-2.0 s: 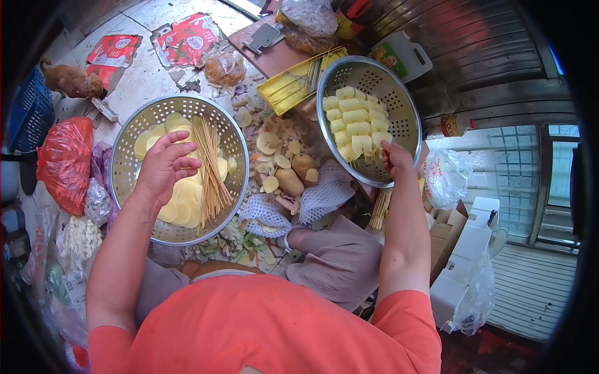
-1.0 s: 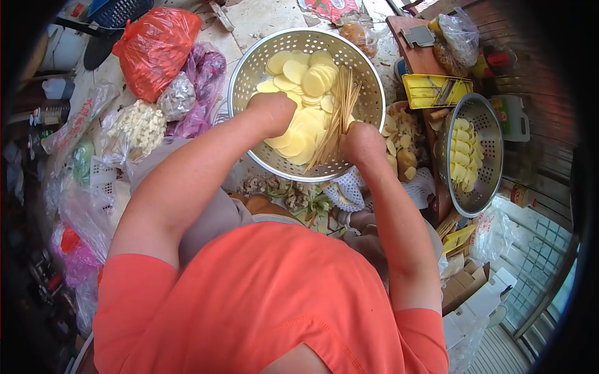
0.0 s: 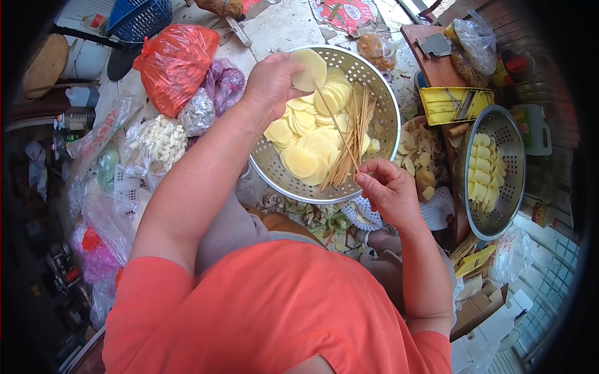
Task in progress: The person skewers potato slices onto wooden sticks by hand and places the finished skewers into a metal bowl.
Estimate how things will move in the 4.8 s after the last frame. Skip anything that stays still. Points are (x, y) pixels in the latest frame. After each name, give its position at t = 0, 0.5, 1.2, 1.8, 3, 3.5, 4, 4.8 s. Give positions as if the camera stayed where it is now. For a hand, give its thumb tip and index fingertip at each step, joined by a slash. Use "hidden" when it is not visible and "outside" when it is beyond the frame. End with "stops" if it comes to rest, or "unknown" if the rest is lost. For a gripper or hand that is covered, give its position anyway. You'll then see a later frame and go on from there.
wooden skewer stick: (337, 128) (341, 135) (347, 111) (347, 119) (337, 133) (349, 126) (350, 126) (331, 126)
potato slice: (308, 70) (317, 87) (357, 140) (360, 155) (354, 167) (357, 160) (361, 157) (351, 169)
potato slice: hidden hidden hidden hidden (313, 78) (349, 129) (352, 127) (338, 138)
left hand: (302, 65)/(302, 59) (311, 73)/(312, 70) (354, 122)/(352, 121) (302, 151)/(307, 147) (307, 65)/(306, 61) (345, 109)/(344, 112) (307, 148)/(309, 142) (294, 59)/(293, 53)
right hand: (358, 178)/(361, 177) (359, 173)/(362, 174) (361, 167)/(363, 156) (361, 168)/(361, 165) (357, 180)/(356, 174) (359, 172)/(358, 168) (363, 169)/(363, 167) (354, 180)/(354, 178)

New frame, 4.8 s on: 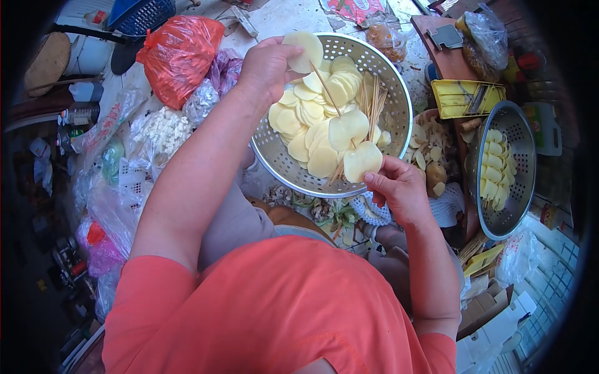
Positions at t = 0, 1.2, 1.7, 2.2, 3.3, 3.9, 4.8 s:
wooden skewer stick: (341, 117) (355, 118) (361, 116) (345, 119) (347, 119) (356, 113) (358, 113)
potato slice: (362, 162) (367, 156) (375, 153) (366, 162) (361, 162) (370, 152) (371, 149)
potato slice: (348, 129) (357, 123) (364, 122) (352, 130) (351, 130) (359, 120) (361, 119)
potato slice: (304, 51) (345, 95) (354, 94) (338, 102) (341, 104) (350, 94) (353, 97)
potato slice: hidden hidden hidden (309, 53) (330, 78) (341, 71) (344, 77)
left hand: (301, 46)/(300, 40) (343, 80)/(344, 80) (319, 153)/(323, 144) (303, 47)/(304, 43) (325, 59)/(325, 61) (346, 78)/(336, 65) (284, 121)/(287, 112)
right hand: (365, 174)/(365, 172) (372, 168)/(370, 165) (377, 167)/(375, 163) (369, 174)/(368, 171) (363, 175)/(362, 172) (370, 167)/(369, 161) (372, 163)/(372, 158)

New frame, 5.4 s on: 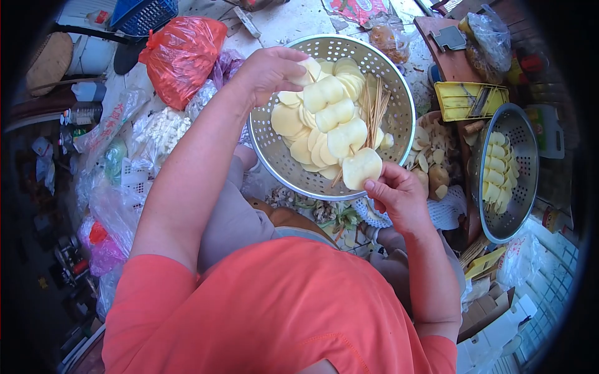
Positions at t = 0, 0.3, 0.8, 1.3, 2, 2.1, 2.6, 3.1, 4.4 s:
wooden skewer stick: (341, 129) (342, 123) (346, 121) (346, 122) (345, 124) (344, 124) (347, 121) (356, 116) (374, 119)
potato slice: (361, 169) (363, 165) (365, 165) (364, 168) (366, 167) (365, 167) (361, 162) (368, 159) (381, 164)
potato slice: (347, 138) (349, 134) (352, 133) (352, 135) (353, 138) (351, 138) (350, 131) (360, 127) (377, 134)
potato slice: (334, 115) (336, 111) (340, 108) (340, 112) (340, 115) (339, 115) (340, 107) (352, 103) (370, 106)
potato slice: (324, 93) (324, 88) (328, 85) (328, 88) (328, 92) (327, 93) (333, 87) (346, 83) (362, 83)
small potato slice: (305, 71) (306, 61) (316, 57) (319, 60) (315, 70) (315, 71) (332, 72) (340, 64) (360, 59)
left hand: (306, 74)/(307, 68) (304, 60)/(305, 51) (306, 55)/(303, 50) (314, 65)/(309, 55) (310, 51)/(315, 54) (312, 56)/(316, 59) (324, 64)/(327, 69) (344, 73)/(340, 59) (377, 123)/(372, 85)
right hand: (365, 181)/(364, 177) (367, 180)/(365, 174) (369, 179)/(368, 174) (367, 180)/(366, 176) (369, 182)/(369, 176) (368, 181)/(368, 175) (364, 175)/(364, 172) (369, 173)/(369, 169) (380, 176)/(378, 167)

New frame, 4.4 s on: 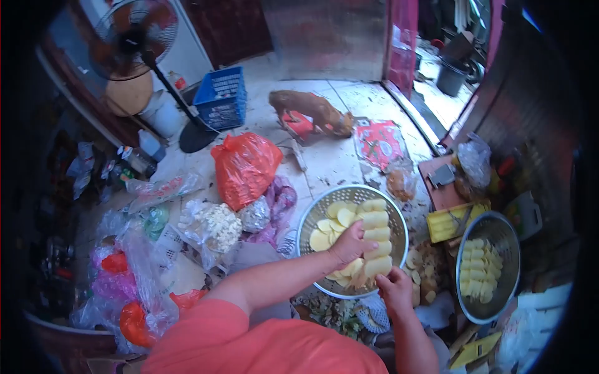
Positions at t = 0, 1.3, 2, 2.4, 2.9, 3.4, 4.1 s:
wooden skewer stick: (376, 241) (472, 267) stops
potato slice: (378, 266) (468, 285) stops
potato slice: (377, 250) (469, 274) stops
potato slice: (375, 234) (471, 264) stops
potato slice: (373, 220) (473, 254) stops
small potato slice: (373, 206) (473, 245) stops
wooden skewer stick: hidden hidden hidden (379, 244) (363, 254) stops
potato slice: hidden hidden hidden hidden (354, 221) (345, 210) (354, 220)
left hand: (378, 243)/(378, 221) (353, 227)/(349, 216) (344, 255)/(342, 245) (347, 262)/(346, 251) (351, 220)/(350, 214) (343, 208)/(345, 203) (350, 207)/(349, 206)
right hand: (377, 276)/(377, 271) (472, 279)/(476, 275) (377, 264)/(384, 267) (383, 272)/(386, 279) (372, 289)/(373, 291) (374, 286)/(374, 288) (370, 284)/(373, 285)

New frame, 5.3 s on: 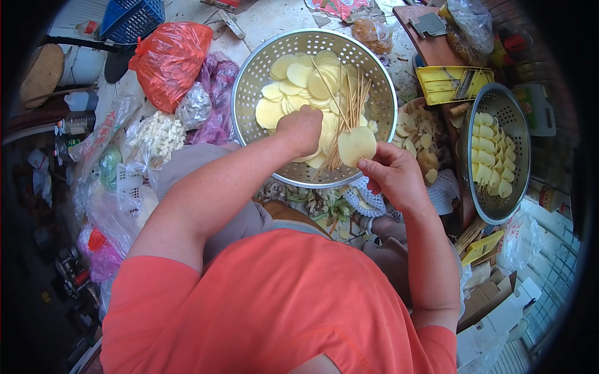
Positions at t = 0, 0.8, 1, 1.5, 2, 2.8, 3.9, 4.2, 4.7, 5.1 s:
wooden skewer stick: (337, 105) (330, 107) (329, 105) (336, 106) (338, 118) (347, 99) (337, 108) (333, 109) (339, 116) (341, 119)
potato slice: hidden (286, 51) (284, 49) (304, 51) (311, 65) (353, 109) (349, 125) stops
potato slice: hidden hidden hidden hidden hidden hidden (306, 66) (297, 52) (311, 64) (316, 66)
left hand: (307, 138)/(312, 122) (286, 45)/(287, 41) (285, 42)/(286, 38) (299, 46)/(300, 46) (305, 53)/(307, 53) (303, 128)/(307, 117) (303, 61)/(301, 54) (293, 49)/(292, 43) (302, 52)/(301, 51) (309, 54)/(307, 51)

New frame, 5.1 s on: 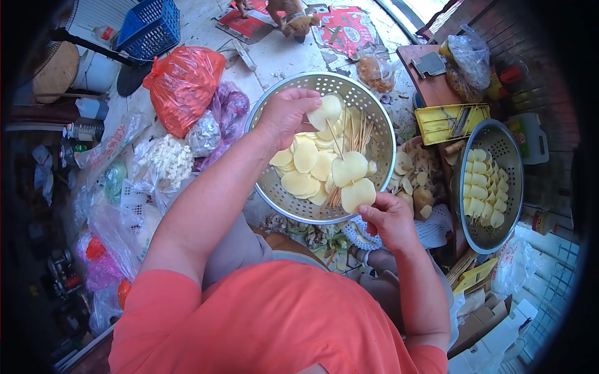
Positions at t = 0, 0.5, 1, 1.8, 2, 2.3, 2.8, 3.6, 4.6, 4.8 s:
wooden skewer stick: (344, 163) (358, 144) (360, 148) (361, 147) (348, 162) (343, 156) (348, 159) (346, 151) (340, 145) (330, 149)
potato slice: (358, 195) (370, 182) (372, 184) (373, 184) (367, 196) (364, 194) (365, 196) (359, 186) (356, 180) (351, 187)
potato slice: (349, 168) (363, 154) (365, 158) (365, 157) (356, 171) (353, 168) (355, 170) (350, 160) (346, 154) (338, 161)
potato slice: (325, 112) (354, 130) (355, 133) (355, 133) (343, 149) (339, 145) (342, 147) (340, 135) (334, 133) (325, 140)
potato slice: hidden hidden hidden hidden (322, 117) (307, 97) (322, 104) (329, 109) (324, 114) (313, 120)
left hand: (319, 101)/(317, 97) (327, 120)/(326, 116) (317, 167)/(316, 153) (319, 141)/(319, 137) (317, 112)/(317, 109) (306, 92)/(309, 85) (314, 98)/(319, 95) (319, 94)/(322, 97) (282, 126)/(281, 124) (292, 89)/(298, 88)
right hand: (361, 206)/(356, 202) (371, 193)/(368, 191) (374, 195)/(370, 191) (375, 197)/(372, 192) (371, 206)/(368, 203) (367, 206)/(363, 202) (367, 207)/(363, 203) (360, 199)/(357, 195) (360, 192)/(357, 188) (355, 198)/(351, 196)

